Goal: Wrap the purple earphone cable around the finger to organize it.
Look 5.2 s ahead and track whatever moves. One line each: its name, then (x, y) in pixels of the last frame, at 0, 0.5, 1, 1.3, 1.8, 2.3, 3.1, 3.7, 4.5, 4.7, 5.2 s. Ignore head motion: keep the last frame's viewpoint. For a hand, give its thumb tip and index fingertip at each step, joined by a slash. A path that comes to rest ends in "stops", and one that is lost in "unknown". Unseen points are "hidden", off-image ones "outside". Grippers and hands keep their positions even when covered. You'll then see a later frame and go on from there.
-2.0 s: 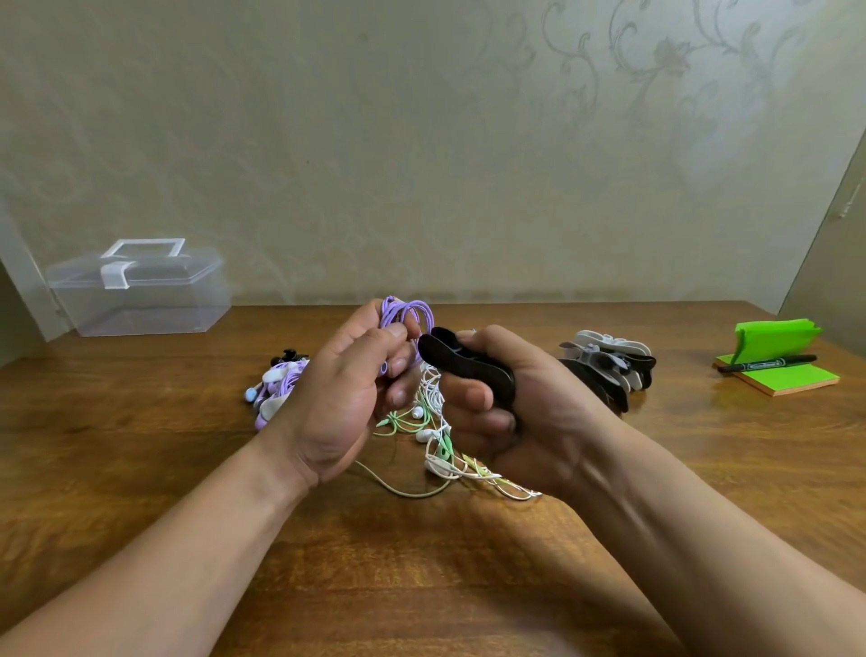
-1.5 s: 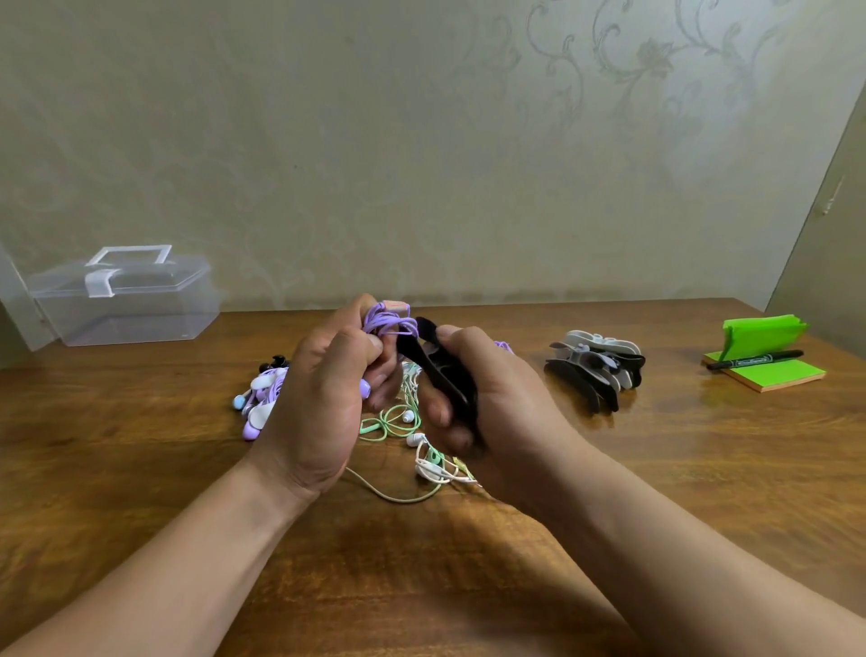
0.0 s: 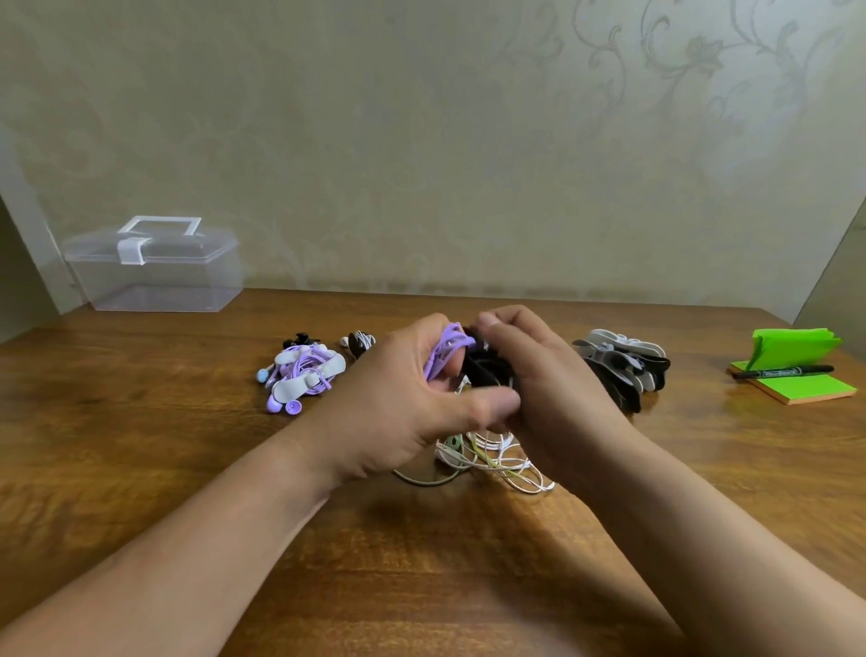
purple earphones: (445, 347) (424, 354) (447, 361) (453, 360) (467, 349) (464, 351) (476, 361) (466, 363) (472, 399) (469, 390) (431, 339)
black cable clip strap: (484, 363) (457, 351) (465, 362) (478, 357) (494, 348) (493, 348) (506, 357) (496, 354) (478, 377) (480, 366) (446, 314)
left hand: (513, 404)/(465, 375) (444, 339)/(473, 348) (450, 370)/(462, 363) (466, 369)/(488, 369) (474, 368)/(481, 355) (470, 363)/(475, 354) (481, 354)/(483, 356) (471, 377)/(485, 359) (469, 348)/(500, 399) (467, 353)/(484, 392) (436, 318)/(455, 359)
right hand: (480, 329)/(469, 340) (445, 367)/(459, 347) (456, 361)/(460, 343) (469, 355)/(453, 348) (475, 351)/(466, 342) (472, 354)/(472, 348) (485, 345)/(465, 345) (473, 364)/(481, 350) (474, 346)/(472, 363) (500, 324)/(475, 344) (472, 356)/(464, 371)

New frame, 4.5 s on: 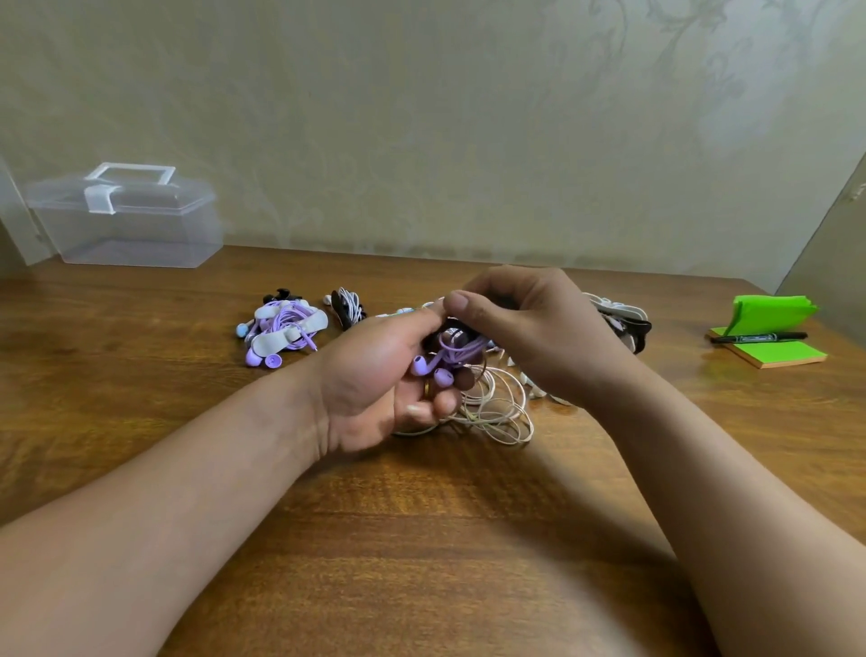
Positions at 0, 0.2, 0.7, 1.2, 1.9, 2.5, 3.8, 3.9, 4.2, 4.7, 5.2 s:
purple earphones: (453, 351) (451, 342) (414, 289) (430, 302) (448, 300) (443, 334) (423, 320) (424, 319) (422, 315) (410, 303) (414, 321)
black cable clip strap: (460, 329) (463, 318) (429, 264) (436, 275) (450, 277) (437, 315) (439, 291) (440, 289) (436, 287) (425, 279) (422, 309)
left hand: (453, 300)/(482, 350) (450, 304)/(466, 344) (419, 269)/(437, 310) (409, 277)/(449, 307) (421, 281)/(462, 311) (455, 288)/(464, 312) (441, 290)/(432, 288) (441, 285)/(434, 285) (436, 273)/(433, 295) (424, 265)/(431, 305) (435, 291)/(433, 332)
right hand: (458, 298)/(455, 316) (484, 275)/(458, 296) (456, 310)/(447, 325) (450, 322)/(432, 330) (483, 287)/(475, 278) (467, 290)/(476, 283) (458, 317)/(462, 293) (451, 315)/(459, 287) (445, 307)/(455, 288) (452, 309)/(456, 275) (466, 310)/(467, 319)

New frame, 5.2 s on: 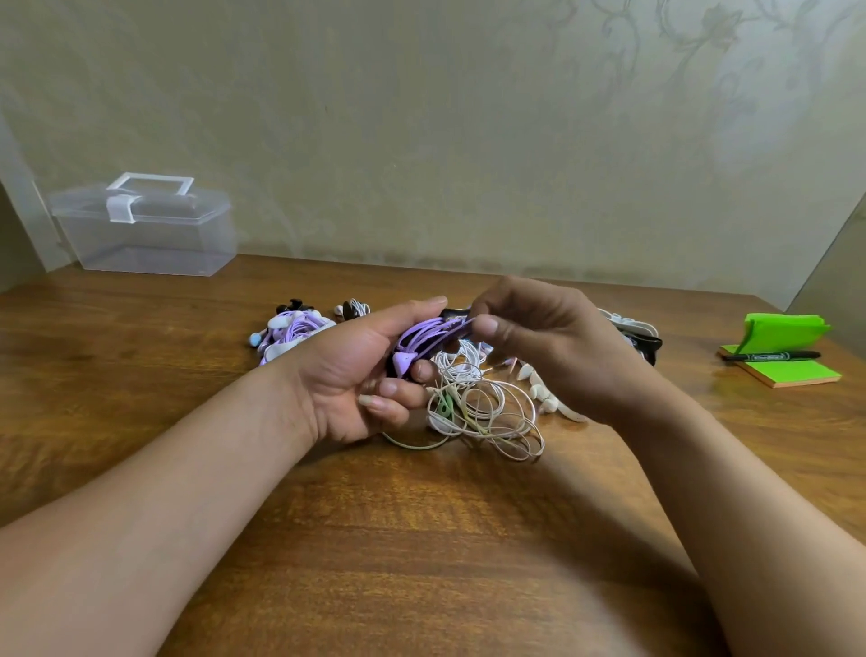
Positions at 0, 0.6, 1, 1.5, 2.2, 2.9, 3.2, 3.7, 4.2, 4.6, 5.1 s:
purple earphones: (428, 337) (444, 350) (424, 349) (423, 363) (424, 364) (429, 348) (421, 347) (452, 346) (450, 347) stops
black cable clip strap: (436, 325) (438, 334) (425, 328) (454, 325) (444, 333) (441, 325) (429, 324) (453, 330) (442, 332) (456, 346) (459, 349)
left hand: (449, 308)/(446, 348) (461, 310)/(465, 335) (429, 309)/(456, 327) (457, 312)/(464, 336) (446, 312)/(456, 339) (439, 301)/(449, 333) (430, 297)/(440, 329) (446, 311)/(461, 327) (453, 354)/(464, 335) (455, 374)/(467, 342) (459, 362)/(465, 343)
right hand: (479, 326)/(479, 336) (489, 301)/(473, 310) (453, 317)/(454, 323) (447, 340)/(460, 357) (453, 350)/(456, 367) (440, 339)/(468, 335) (439, 337)/(466, 341) (476, 313)/(480, 319) (473, 325)/(474, 332) (471, 330)/(473, 332) (469, 330)/(474, 333)

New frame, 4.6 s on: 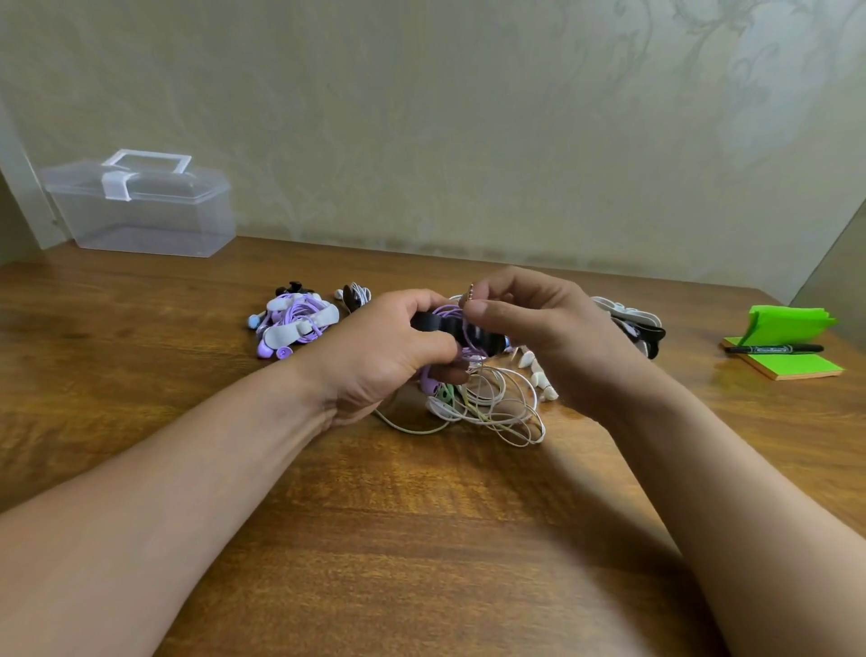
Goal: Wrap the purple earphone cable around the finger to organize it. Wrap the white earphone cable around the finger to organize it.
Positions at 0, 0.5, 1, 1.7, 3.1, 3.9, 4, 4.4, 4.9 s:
purple earphones: (452, 331) (452, 335) (450, 331) (419, 307) (293, 296) stops
black cable clip strap: (457, 329) (464, 333) (459, 329) (445, 289) (301, 273) stops
white earphones: (492, 404) (492, 404) (492, 404) (492, 404) (492, 404) (495, 398) (493, 397) (545, 339) (542, 276)
left hand: (456, 358)/(468, 326) (460, 345)/(467, 327) (451, 337)/(469, 315) (425, 282)/(434, 284) (430, 353)/(452, 351) (439, 342)/(445, 352) (440, 333)/(442, 339) (439, 332)/(462, 300) (477, 341)/(493, 320)
right hand: (473, 312)/(475, 315) (471, 313)/(477, 316) (465, 309)/(472, 310) (505, 279)/(504, 287) (519, 310)/(502, 303) (457, 341)/(478, 360) (445, 366)/(476, 362) (521, 330)/(512, 323) (539, 263)/(528, 248)

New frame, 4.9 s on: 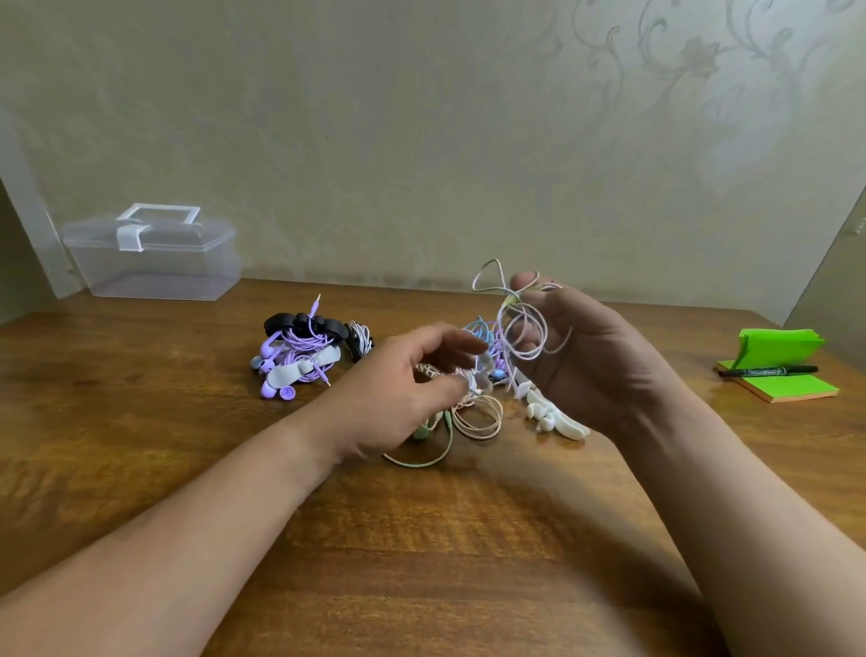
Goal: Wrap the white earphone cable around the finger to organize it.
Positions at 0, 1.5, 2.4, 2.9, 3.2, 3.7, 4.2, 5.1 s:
white earphones: (516, 322) (417, 434) (453, 381) (454, 404) (494, 391) (483, 407) (444, 489) (458, 453)
left hand: (469, 377)/(483, 355) (431, 296)/(466, 324) (492, 380)/(479, 431) (395, 289)/(431, 301) (430, 301)/(461, 304) (399, 285)/(441, 293) (461, 344)/(434, 399) (419, 302)/(442, 305)
right hand: (522, 301)/(512, 287) (410, 368)/(389, 408) (450, 333)/(440, 368) (458, 378)/(438, 406) (475, 332)/(425, 359) (440, 419)/(434, 427) (478, 316)/(449, 385) (470, 360)/(457, 378)

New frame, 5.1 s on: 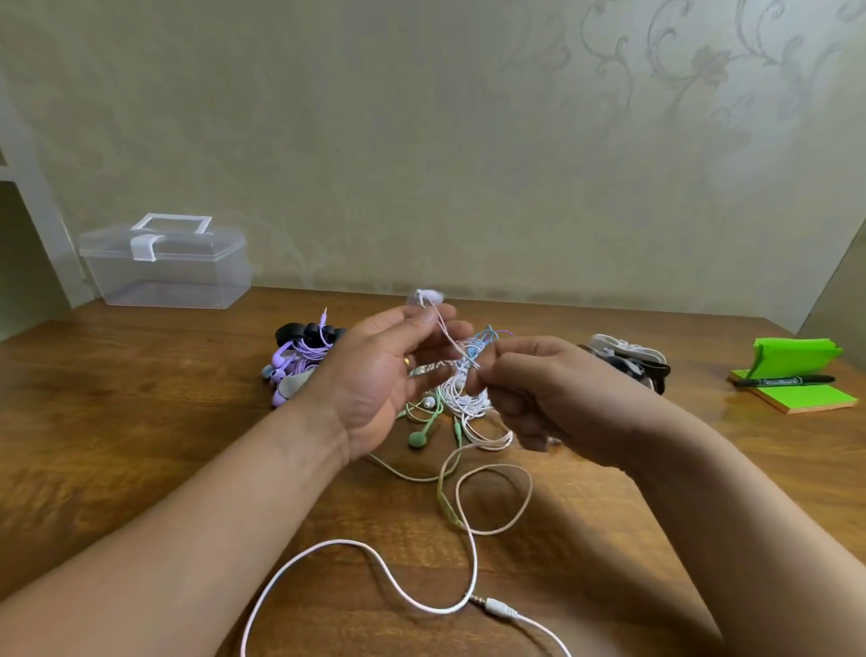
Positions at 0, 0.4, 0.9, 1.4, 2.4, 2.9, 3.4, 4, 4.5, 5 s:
white earphones: (471, 467) (470, 460) (484, 484) (481, 481) (487, 469) (482, 464) (476, 455) (496, 435) (450, 368) (465, 403)
left hand: (431, 314)/(453, 317) (447, 329)/(461, 335) (441, 314)/(457, 298) (479, 386)/(493, 412) (485, 398)/(507, 400) (463, 347)/(484, 320) (435, 340)/(453, 298) (490, 418)/(526, 403) (439, 338)/(455, 295) (464, 404)/(493, 392)
right hand: (482, 372)/(469, 391) (450, 354)/(430, 391) (471, 361)/(461, 392) (481, 360)/(497, 381) (498, 348)/(500, 361) (478, 360)/(461, 372) (464, 376)/(480, 401) (486, 345)/(496, 355) (461, 371)/(447, 394) (478, 360)/(481, 353)

